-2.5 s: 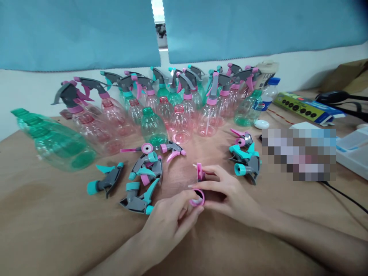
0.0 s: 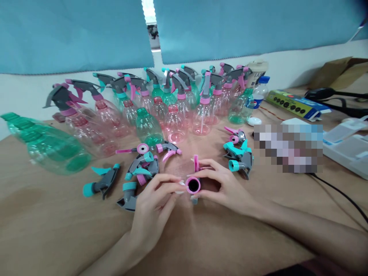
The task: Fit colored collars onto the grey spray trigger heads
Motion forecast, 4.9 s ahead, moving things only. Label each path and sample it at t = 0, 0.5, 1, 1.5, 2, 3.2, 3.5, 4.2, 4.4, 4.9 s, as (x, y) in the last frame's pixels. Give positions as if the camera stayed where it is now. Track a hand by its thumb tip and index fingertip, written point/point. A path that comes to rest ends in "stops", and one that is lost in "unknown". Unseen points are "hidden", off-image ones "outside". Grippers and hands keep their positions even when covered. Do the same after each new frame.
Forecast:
grey spray head with pink collar: (195, 182) (193, 186) (191, 194) (194, 192) (194, 194) (196, 193) (195, 194) (194, 195) (194, 193) (195, 188)
small white gasket: (182, 183) (188, 188) (190, 197) (193, 195) (194, 197) (194, 196) (193, 197) (193, 199) (193, 197) (194, 191)
left hand: (174, 190)/(186, 190) (184, 191)/(190, 189) (188, 196)/(190, 194) (192, 217)/(198, 203) (194, 218)/(196, 206) (187, 211)/(190, 199) (191, 215)/(198, 204) (189, 211)/(193, 204) (190, 214)/(195, 198) (189, 212)/(193, 193)
right hand: (194, 195)/(190, 180) (193, 200)/(187, 183) (192, 212)/(185, 193) (195, 204)/(188, 189) (195, 207)/(188, 191) (195, 207)/(189, 194) (195, 206)/(188, 194) (195, 207)/(187, 195) (195, 206)/(187, 193) (196, 201)/(191, 186)

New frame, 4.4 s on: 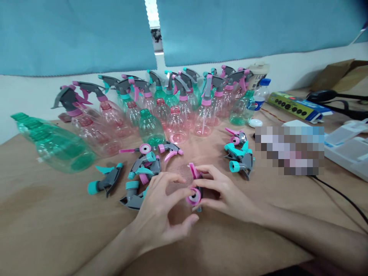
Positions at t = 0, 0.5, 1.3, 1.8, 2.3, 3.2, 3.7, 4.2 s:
grey spray head with pink collar: (195, 192) (203, 192) (262, 173) (272, 182) (262, 171) hidden hidden hidden
grey spray head with teal collar: (133, 199) (133, 199) (133, 199) (133, 199) (133, 199) (125, 215) (130, 224) (130, 220)
grey spray head with teal collar: (140, 163) (140, 163) (140, 163) (140, 163) (140, 163) (106, 187) (108, 193) (112, 190)
left hand: (191, 213)/(196, 197) (190, 210)/(194, 192) (188, 199)/(193, 193) (172, 216)/(178, 216) (169, 215)/(177, 215) (128, 196)/(124, 185) (131, 203)/(123, 181) (140, 225)/(143, 206)
right hand: (195, 205)/(188, 192) (196, 200)/(192, 185) (234, 176)/(230, 155) (248, 181)/(250, 168) (240, 170)/(239, 158) (149, 207)/(149, 171) (143, 212)/(142, 179) (168, 190)/(159, 173)

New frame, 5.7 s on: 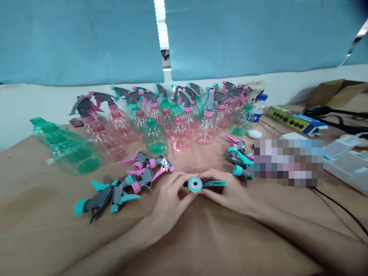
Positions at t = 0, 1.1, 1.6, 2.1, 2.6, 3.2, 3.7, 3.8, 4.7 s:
grey spray head with teal collar: (200, 185) (206, 185) (204, 183) (202, 186) (192, 169) (202, 178) (201, 183) stops
small white gasket: (195, 184) (205, 184) (200, 187) (196, 190) (192, 172) (202, 181) (200, 185) (199, 185) (201, 188)
left hand: (197, 189)/(200, 181) (192, 192)/(200, 181) (195, 195)/(205, 185) (188, 191)/(203, 175) (186, 176)/(184, 172) (193, 193)/(193, 192) (195, 195)/(203, 187) stops
right hand: (202, 191)/(195, 180) (204, 189)/(198, 173) (204, 186)/(196, 176) (205, 192)/(200, 177) (207, 183)/(206, 169) (203, 188)/(198, 177) (202, 192)/(195, 179) (203, 190)/(195, 179) (203, 195)/(194, 181)

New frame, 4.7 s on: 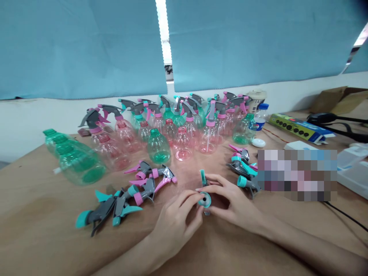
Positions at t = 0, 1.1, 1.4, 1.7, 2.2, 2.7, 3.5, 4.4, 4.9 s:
small white gasket: (205, 200) (204, 202) (204, 202) (204, 200) (203, 201) (202, 202) hidden (195, 193) (193, 187)
left hand: (199, 208)/(207, 199) (198, 205)/(206, 203) (198, 206)/(205, 202) (196, 204)/(206, 200) (196, 202)/(204, 201) (195, 203)/(203, 203) (196, 209)/(200, 209) (193, 196)/(197, 195) (189, 190)/(194, 191)

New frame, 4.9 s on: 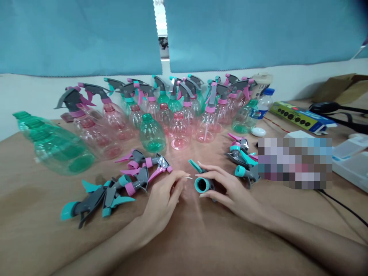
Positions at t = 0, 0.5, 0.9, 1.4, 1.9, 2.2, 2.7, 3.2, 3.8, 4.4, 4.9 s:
grey spray head with teal collar: (203, 183) (203, 185) (203, 184) (203, 189) stops
small white gasket: (189, 177) (185, 179) (187, 181) (200, 189) (201, 189) (201, 192) (204, 190) (205, 189) (205, 191) (204, 194) (205, 191)
left hand: (185, 181)/(190, 181) (188, 179)/(188, 177) (188, 179)/(192, 183) (196, 189)/(198, 191) (199, 193)/(196, 194) (199, 194)/(198, 190) (201, 209)/(209, 199) (200, 203)/(207, 196) (198, 200)/(203, 193) (200, 212)/(208, 201) (196, 206)/(207, 198)
right hand: (205, 193)/(198, 180) (204, 196)/(196, 182) (204, 196)/(197, 182) (203, 201)/(198, 186) (202, 200)/(199, 187) (203, 201)/(198, 187) (205, 200)/(201, 185) (206, 196)/(201, 182) (205, 200)/(200, 185) (204, 202)/(200, 189) (205, 200)/(201, 185)

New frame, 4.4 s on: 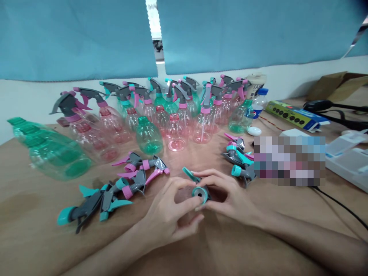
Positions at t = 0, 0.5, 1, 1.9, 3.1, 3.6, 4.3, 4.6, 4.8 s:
grey spray head with teal collar: (201, 192) (201, 190) (199, 188) (255, 147) (244, 151) stops
grey spray head with teal collar: (84, 210) (84, 210) (84, 210) (84, 210) (84, 210) (83, 216) (128, 233) (204, 225) (222, 228)
left hand: (196, 213)/(204, 203) (192, 208)/(203, 200) (194, 205)/(200, 190) (191, 201)/(195, 202) (127, 238)/(135, 235) (68, 230)/(74, 209) (107, 241)/(133, 224) (191, 232)/(203, 234) (210, 234)/(222, 237)
right hand: (201, 204)/(196, 191) (201, 201)/(197, 187) (199, 202)/(195, 187) (246, 155)/(246, 145) (153, 210)/(152, 203) (102, 229)/(105, 224) (156, 240)/(161, 223) (210, 240)/(210, 217) (225, 238)/(216, 222)

